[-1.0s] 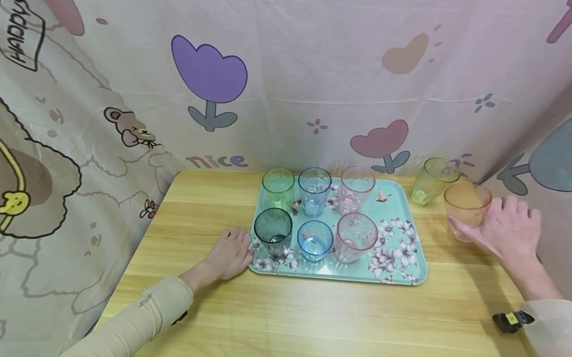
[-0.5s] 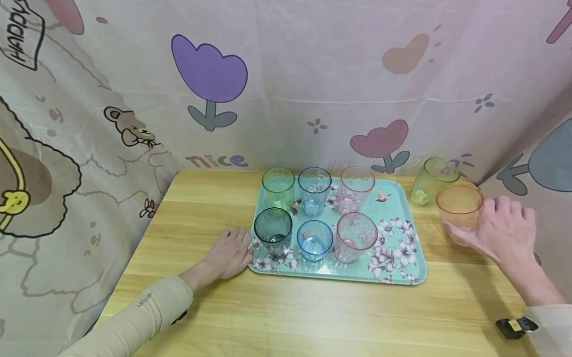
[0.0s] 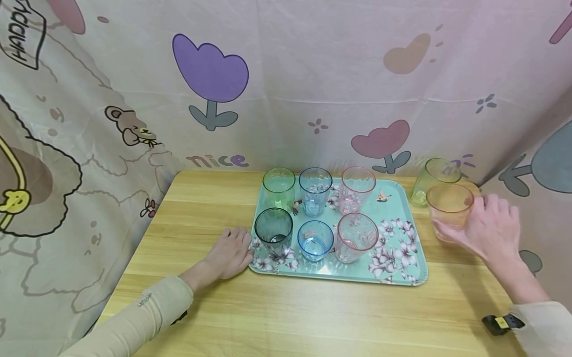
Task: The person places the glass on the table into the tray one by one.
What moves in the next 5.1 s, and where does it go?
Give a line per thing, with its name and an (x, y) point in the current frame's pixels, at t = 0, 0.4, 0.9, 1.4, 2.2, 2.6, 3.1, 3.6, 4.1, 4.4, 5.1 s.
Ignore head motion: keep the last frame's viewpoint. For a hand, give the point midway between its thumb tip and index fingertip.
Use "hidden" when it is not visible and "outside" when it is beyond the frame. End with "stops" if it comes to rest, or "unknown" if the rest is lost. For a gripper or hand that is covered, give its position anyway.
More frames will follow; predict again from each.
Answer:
orange-pink translucent glass: (450, 210) (438, 206) (415, 201) (402, 198) (396, 193) stops
right hand: (455, 220) (441, 215) (416, 208) (403, 202) (394, 197) (393, 198) (396, 199) (412, 200) (434, 203) (443, 204) (445, 197)

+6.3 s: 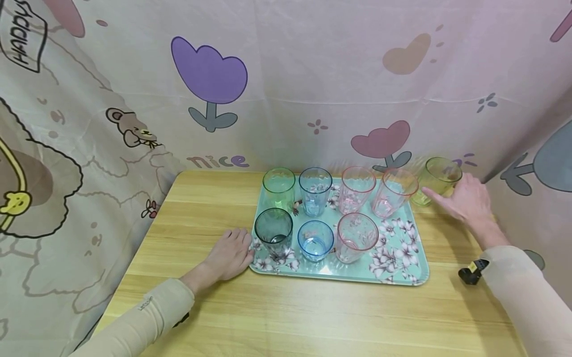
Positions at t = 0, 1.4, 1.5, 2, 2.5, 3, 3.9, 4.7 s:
yellow-green translucent glass: (436, 180) (439, 194) (439, 195) (443, 203) (442, 213) (436, 219) (424, 226) (405, 235)
right hand: (440, 190) (446, 197) (447, 199) (452, 214) (452, 221) (446, 227) (425, 233) (404, 241)

